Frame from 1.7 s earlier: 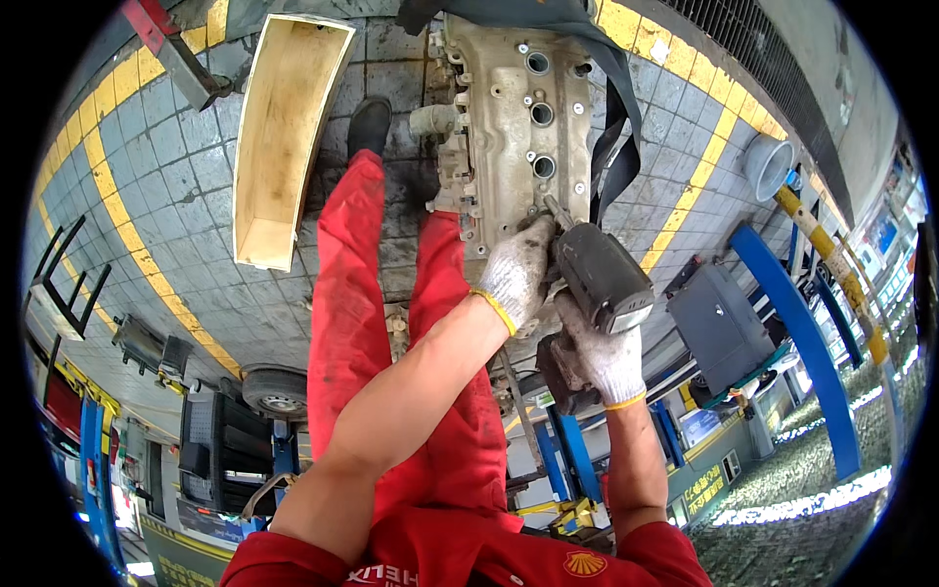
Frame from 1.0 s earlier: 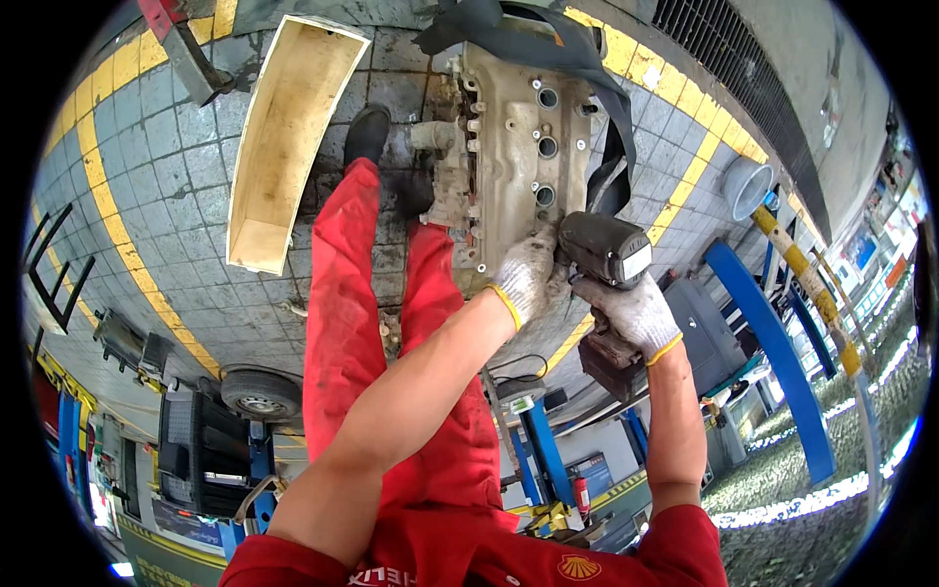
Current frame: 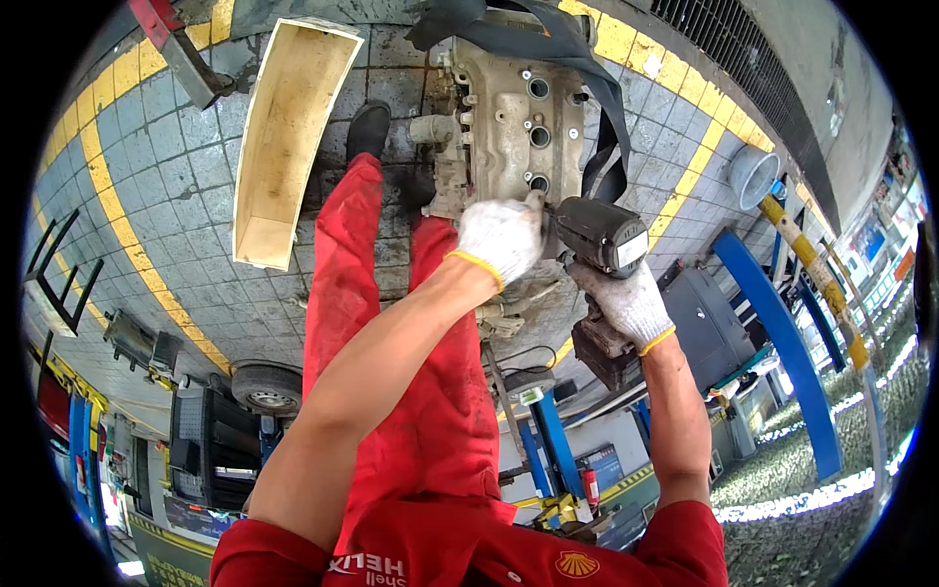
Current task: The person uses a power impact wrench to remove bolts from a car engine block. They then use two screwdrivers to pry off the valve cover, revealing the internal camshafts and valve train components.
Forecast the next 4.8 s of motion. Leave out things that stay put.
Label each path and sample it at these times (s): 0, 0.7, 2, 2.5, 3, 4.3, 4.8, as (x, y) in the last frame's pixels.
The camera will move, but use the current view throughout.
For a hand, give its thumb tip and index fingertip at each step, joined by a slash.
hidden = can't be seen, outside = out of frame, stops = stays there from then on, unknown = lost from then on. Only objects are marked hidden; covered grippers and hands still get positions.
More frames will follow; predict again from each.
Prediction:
black cordless impact wrench: (599, 247) (616, 262) (607, 214) (596, 207) (609, 212) (639, 244) (606, 226)
left hand: (531, 221)/(527, 205) (536, 207)/(529, 200) (519, 207)/(516, 193) (546, 210)/(543, 205) (358, 123)/(360, 111) (312, 68)/(314, 57) (557, 204)/(574, 170)
right hand: (578, 273)/(586, 246) (583, 278)/(590, 261) (587, 238)/(589, 221) (581, 245)/(585, 220) (582, 241)/(590, 216) (601, 271)/(620, 238) (572, 252)/(588, 219)

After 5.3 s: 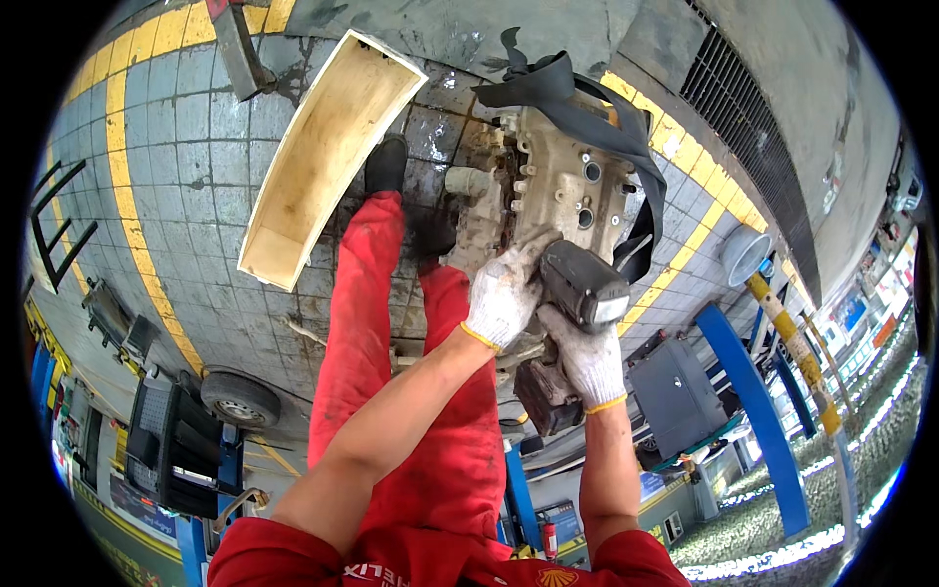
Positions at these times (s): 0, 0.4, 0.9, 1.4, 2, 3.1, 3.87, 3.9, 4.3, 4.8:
black cordless impact wrench: (581, 293) (587, 275) (588, 280) (592, 286) (596, 195) (588, 154) (613, 176) (620, 189) (661, 232) (639, 244)
left hand: (533, 277)/(553, 233) (512, 255)/(507, 226) (525, 245)/(525, 222) (532, 251)/(533, 224) (531, 161)/(538, 138) (521, 148)/(517, 125) (544, 152)/(553, 121) (545, 152)/(553, 125) (508, 149)/(515, 146) (426, 164)/(437, 167)
right hand: (544, 315)/(559, 284) (555, 304)/(563, 290) (551, 307)/(562, 290) (551, 315)/(560, 298) (556, 215)/(560, 199) (547, 182)/(554, 178) (570, 201)/(568, 197) (576, 210)/(574, 205) (628, 237)/(622, 234) (601, 262)/(598, 254)

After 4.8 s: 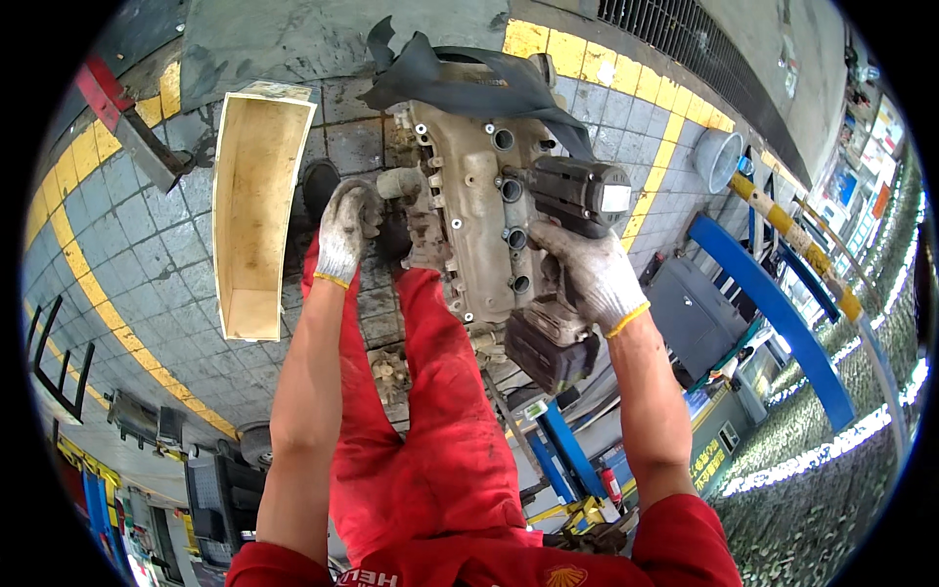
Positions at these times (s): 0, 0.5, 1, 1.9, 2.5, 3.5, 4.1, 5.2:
black cordless impact wrench: (577, 203) (587, 198) (614, 196) (581, 190) (560, 297) (590, 232) (630, 239) (591, 216)
small dark bolt: hidden hidden hidden hidden hidden (267, 180) (262, 127) hidden
left hand: (346, 187)/(359, 184) (262, 136)/(268, 134) (255, 97)/(264, 89) (492, 162)/(496, 147) (492, 159)/(481, 133) (265, 180)/(265, 178) (261, 125)/(260, 126) (528, 203)/(526, 169)
right hand: (538, 237)/(536, 226) (552, 231)/(555, 224) (580, 234)/(587, 209) (542, 227)/(540, 214) (545, 327)/(577, 283) (586, 258)/(593, 242) (600, 269)/(603, 250) (588, 257)/(581, 224)

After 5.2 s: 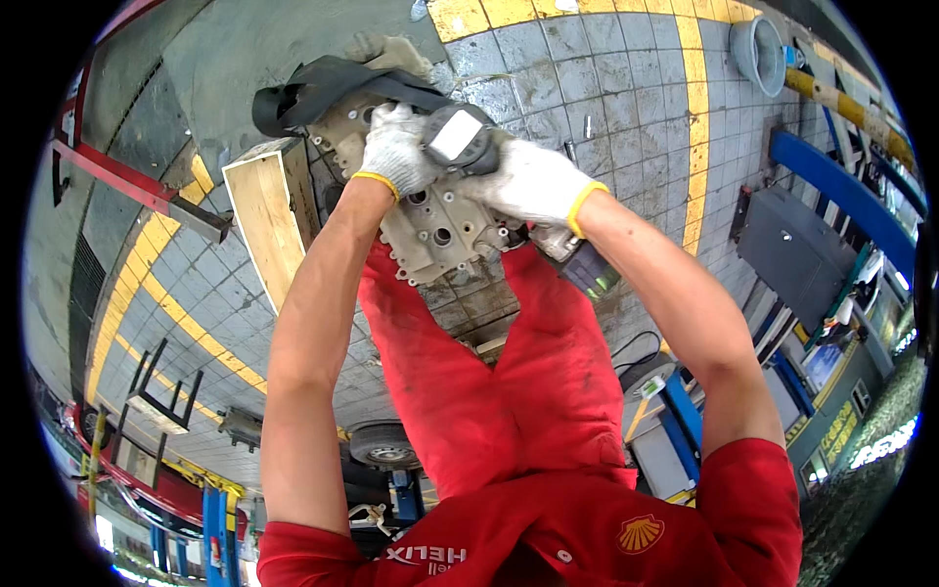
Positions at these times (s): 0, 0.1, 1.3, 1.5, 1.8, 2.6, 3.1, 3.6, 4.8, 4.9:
black cordless impact wrench: (467, 144) (464, 140) (563, 66) (484, 38) (435, 34) (425, 29) (436, 31) (452, 58) (471, 2) (462, 1)
black knotted strap: (359, 79) (359, 79) (421, 188) (349, 195) stops
left hand: (438, 159)/(429, 129) (436, 158)/(429, 136) (418, 149)/(399, 143) (391, 166)/(382, 162) (381, 158)/(371, 147) (381, 155)/(370, 130) (460, 99)/(462, 82) (423, 84)/(428, 64) (412, 47)/(418, 30) (412, 42)/(419, 38)
right hand: (457, 188)/(484, 156) (464, 183)/(484, 153) (537, 100)/(530, 95) (477, 80)/(491, 92) (441, 78)/(462, 88) (439, 74)/(456, 77) (442, 68)/(459, 76) (475, 72)/(473, 58) (471, 29)/(480, 19) (460, 26)/(470, 18)

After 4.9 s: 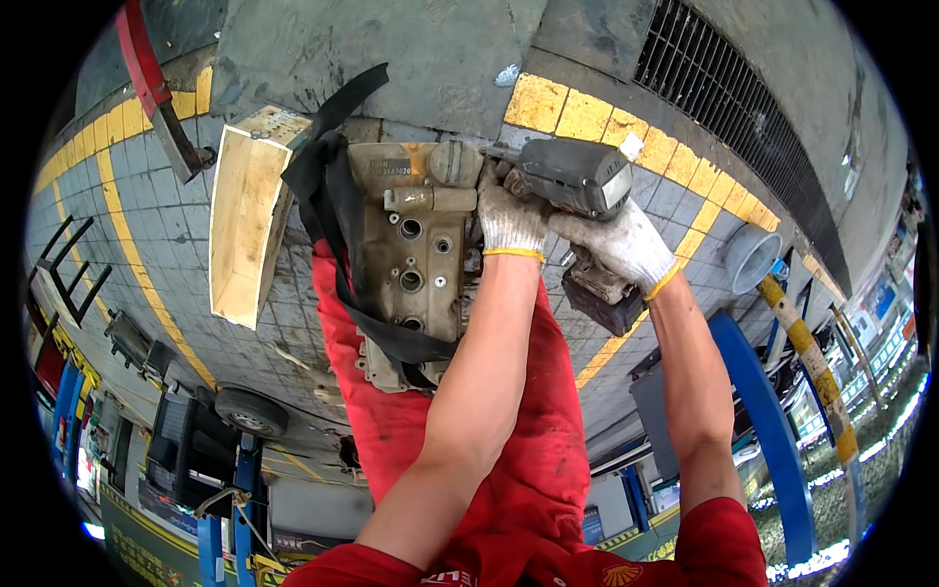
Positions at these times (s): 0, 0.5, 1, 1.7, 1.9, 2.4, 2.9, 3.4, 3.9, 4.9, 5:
black cordless impact wrench: (575, 183) (571, 168) (601, 173) (551, 156) (543, 145) (526, 134) (544, 133) (548, 94) (450, 109) (457, 117) (452, 108)
left hand: (493, 150)/(503, 157) (500, 147)/(503, 170) (472, 129)/(504, 151) (491, 280)/(515, 306) (412, 287)/(441, 290) (472, 126)/(478, 121) (478, 134)/(484, 124) (405, 109)/(412, 86) (357, 141)/(357, 131) (393, 122)/(409, 110) (400, 130)/(419, 120)
right hand: (556, 221)/(566, 198) (559, 210)/(563, 198) (577, 213)/(582, 209) (537, 204)/(541, 197) (538, 199)/(542, 188) (528, 189)/(541, 198) (525, 188)/(532, 194) (519, 153)/(520, 140) (470, 164)/(485, 154) (468, 161)/(483, 149) (468, 156)/(486, 150)

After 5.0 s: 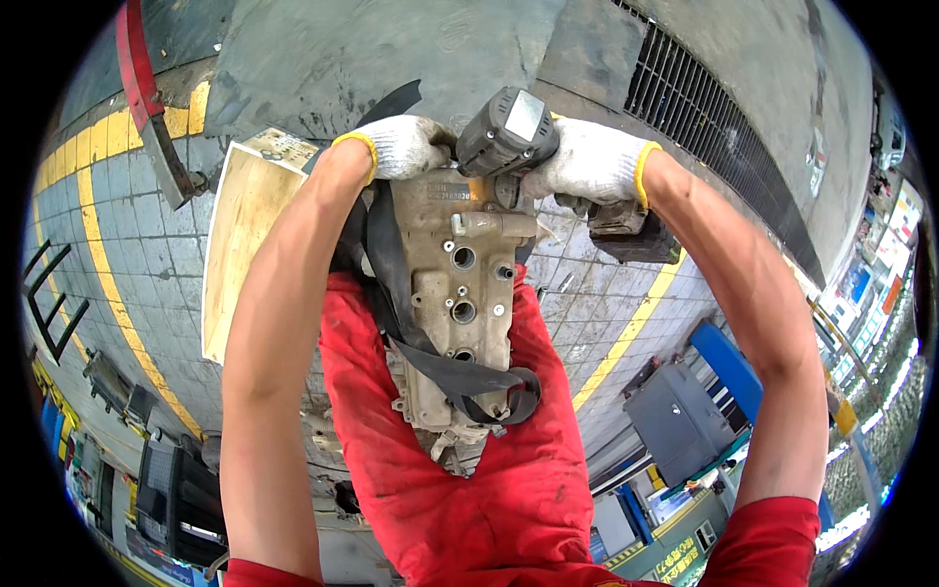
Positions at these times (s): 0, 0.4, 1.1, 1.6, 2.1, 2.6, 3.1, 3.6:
black cordless impact wrench: (509, 135) (506, 153) (513, 140) (571, 101) (566, 99) (471, 120) (415, 131) (447, 133)
black knotted strap: (406, 335) (406, 335) (406, 335) (406, 335) (406, 335) (412, 321) (402, 284) (429, 287)
left hand: (445, 155)/(458, 147) (445, 161)/(450, 154) (443, 161)/(445, 153) (441, 130)/(449, 112) (380, 181)/(384, 169) (428, 234)/(383, 245) (326, 194)/(323, 209) (322, 219)/(340, 230)
right hand: (529, 183)/(539, 179) (529, 194)/(533, 173) (532, 189)/(546, 172) (565, 170)/(567, 165) (547, 181)/(531, 169) (483, 201)/(501, 181) (443, 197)/(467, 182) (467, 169)/(469, 133)

